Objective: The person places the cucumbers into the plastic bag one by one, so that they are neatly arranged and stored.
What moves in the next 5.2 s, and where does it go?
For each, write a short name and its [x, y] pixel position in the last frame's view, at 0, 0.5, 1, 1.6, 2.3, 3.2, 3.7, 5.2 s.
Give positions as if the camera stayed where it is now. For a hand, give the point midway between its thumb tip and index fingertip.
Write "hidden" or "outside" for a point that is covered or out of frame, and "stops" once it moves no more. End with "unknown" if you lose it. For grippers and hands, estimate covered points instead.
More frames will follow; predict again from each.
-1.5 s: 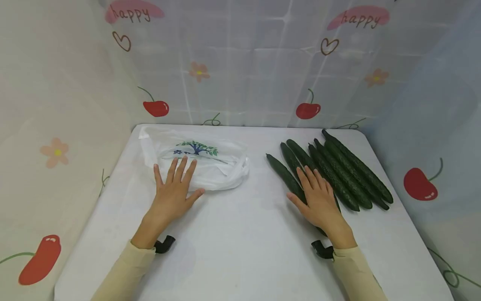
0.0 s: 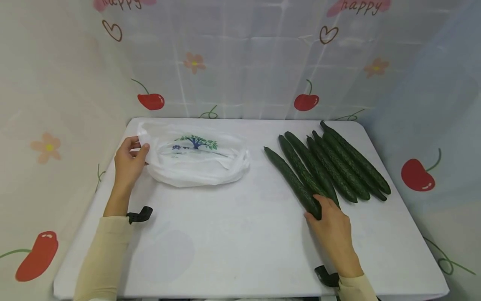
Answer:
dark green cucumber: [295, 180] [296, 181] [300, 178] [303, 171] [286, 160] [250, 156] [238, 152] [205, 153]
left hand: [147, 141] [150, 145] [150, 145] [151, 145] [151, 146] [153, 146] [153, 146] [157, 149]
right hand: [313, 205] [312, 205] [318, 196] [324, 189] [310, 181] [277, 169] [265, 162] [226, 151]

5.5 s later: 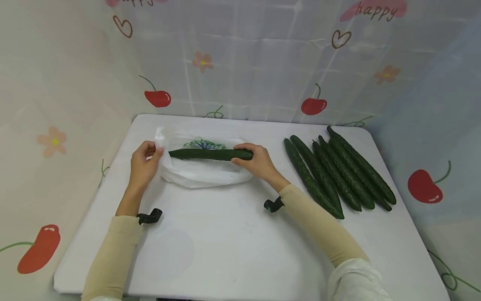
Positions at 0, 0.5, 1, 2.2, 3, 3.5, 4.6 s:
right hand: [235, 154] [236, 156] [245, 161] [277, 170] [322, 188] [321, 194] [325, 190]

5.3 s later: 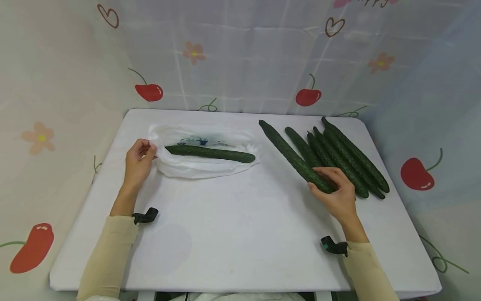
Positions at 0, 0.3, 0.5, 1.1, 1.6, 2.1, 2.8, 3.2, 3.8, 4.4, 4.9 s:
dark green cucumber: [295, 159] [281, 159] [271, 158] [248, 157] [227, 154] [209, 153] [203, 144] [206, 140] [211, 142] stops
right hand: [314, 179] [302, 177] [294, 175] [273, 168] [252, 161] [234, 157] [228, 146] [231, 143] [249, 139] [298, 149] [326, 172]

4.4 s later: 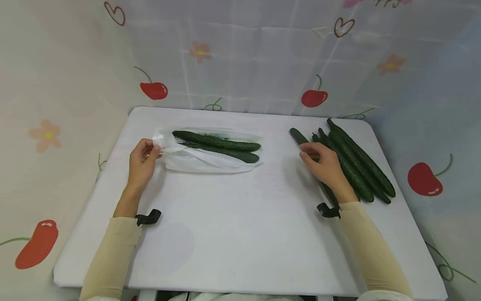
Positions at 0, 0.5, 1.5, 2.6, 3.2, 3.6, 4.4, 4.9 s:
dark green cucumber: [317, 163] [317, 163] [318, 165] [318, 166] [318, 164] [322, 162] [267, 147] [224, 149]
left hand: [160, 146] [161, 144] [165, 144] [178, 144] [174, 145] stops
right hand: [303, 151] [331, 175] [329, 183] [328, 182] [331, 178] [334, 174] [292, 157] [250, 151]

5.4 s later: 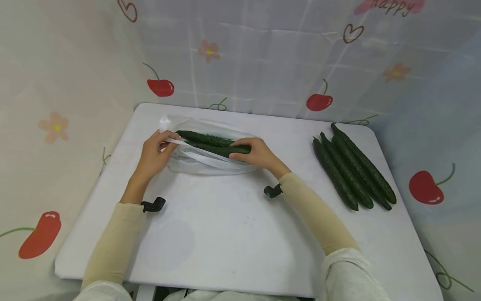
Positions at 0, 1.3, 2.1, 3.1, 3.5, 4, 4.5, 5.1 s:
dark green cucumber: [335, 174] [335, 174] [335, 174] [335, 173] [335, 173] [340, 170] [342, 168] [335, 163]
right hand: [232, 152] [304, 156] [350, 181] [347, 194] [347, 194] [355, 185] [360, 179] [355, 175]

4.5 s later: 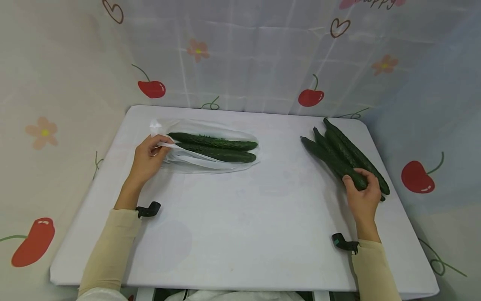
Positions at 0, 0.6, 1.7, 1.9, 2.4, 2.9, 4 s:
dark green cucumber: [334, 162] [326, 157] [248, 147] [231, 146] [211, 142] stops
right hand: [353, 172] [347, 169] [271, 150] [256, 147] [234, 141] [229, 145] [297, 149]

